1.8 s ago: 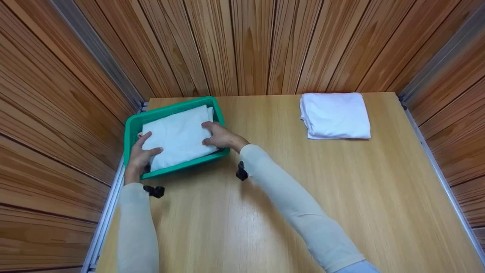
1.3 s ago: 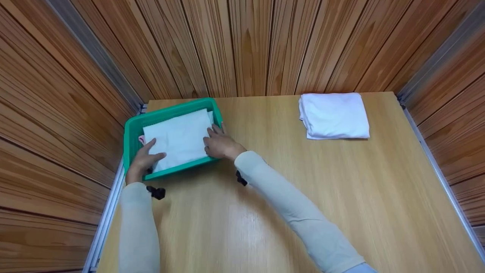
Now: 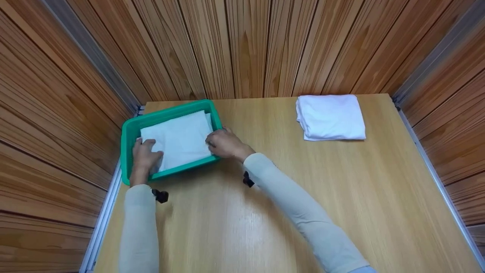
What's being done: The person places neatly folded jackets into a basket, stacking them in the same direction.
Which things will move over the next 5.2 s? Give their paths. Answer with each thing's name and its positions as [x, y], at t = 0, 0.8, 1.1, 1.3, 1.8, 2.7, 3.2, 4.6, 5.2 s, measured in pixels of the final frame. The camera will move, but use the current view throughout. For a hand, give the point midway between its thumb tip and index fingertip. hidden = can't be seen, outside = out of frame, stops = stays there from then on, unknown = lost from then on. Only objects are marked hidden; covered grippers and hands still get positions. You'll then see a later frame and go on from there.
folded lavender-white jacket: [331, 118] [331, 118] [331, 118] [331, 118] [331, 118] [331, 118] [329, 117] [323, 118] [315, 122]
left hand: [161, 145] [181, 130] [194, 128] [202, 126] [232, 123] [268, 124] [274, 128] [270, 130] [268, 132]
right hand: [210, 146] [226, 136] [239, 132] [249, 129] [282, 122] [331, 117] [358, 121] [348, 131] [340, 133]

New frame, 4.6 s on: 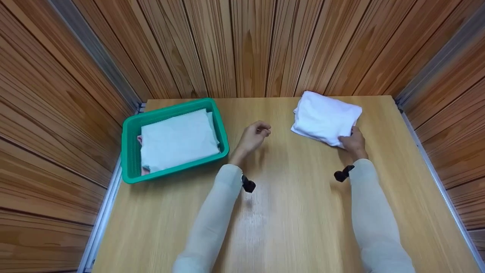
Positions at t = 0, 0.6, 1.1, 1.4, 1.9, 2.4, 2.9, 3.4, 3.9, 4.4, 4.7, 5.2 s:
folded lavender-white jacket: [326, 119] [317, 122] [299, 130] [291, 135] [281, 140] [280, 142] [278, 147] [278, 148] [275, 152] stops
left hand: [272, 130] [270, 132] [263, 135] [260, 137] [259, 137] [259, 142] [257, 142] [264, 140] [265, 145] stops
right hand: [350, 133] [343, 134] [327, 138] [319, 141] [307, 148] [307, 145] [310, 136] [302, 139] [294, 147] stops

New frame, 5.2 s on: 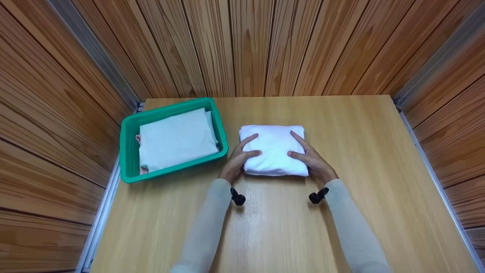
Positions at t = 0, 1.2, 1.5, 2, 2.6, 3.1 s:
folded lavender-white jacket: [274, 150] [275, 134] [274, 133] [267, 129] [248, 123] [232, 121]
left hand: [264, 143] [264, 127] [262, 126] [254, 123] [234, 118] [217, 116]
right hand: [293, 143] [296, 126] [295, 125] unknown

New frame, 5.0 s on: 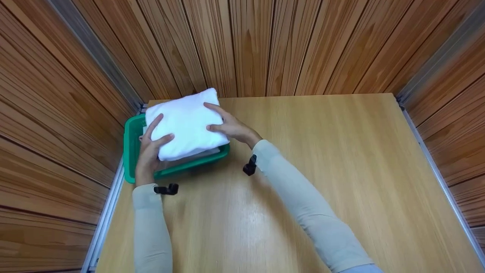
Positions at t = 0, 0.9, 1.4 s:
folded lavender-white jacket: [186, 125] [181, 133] [182, 135]
left hand: [169, 123] [168, 134] [172, 137]
right hand: [209, 115] [207, 130] [209, 136]

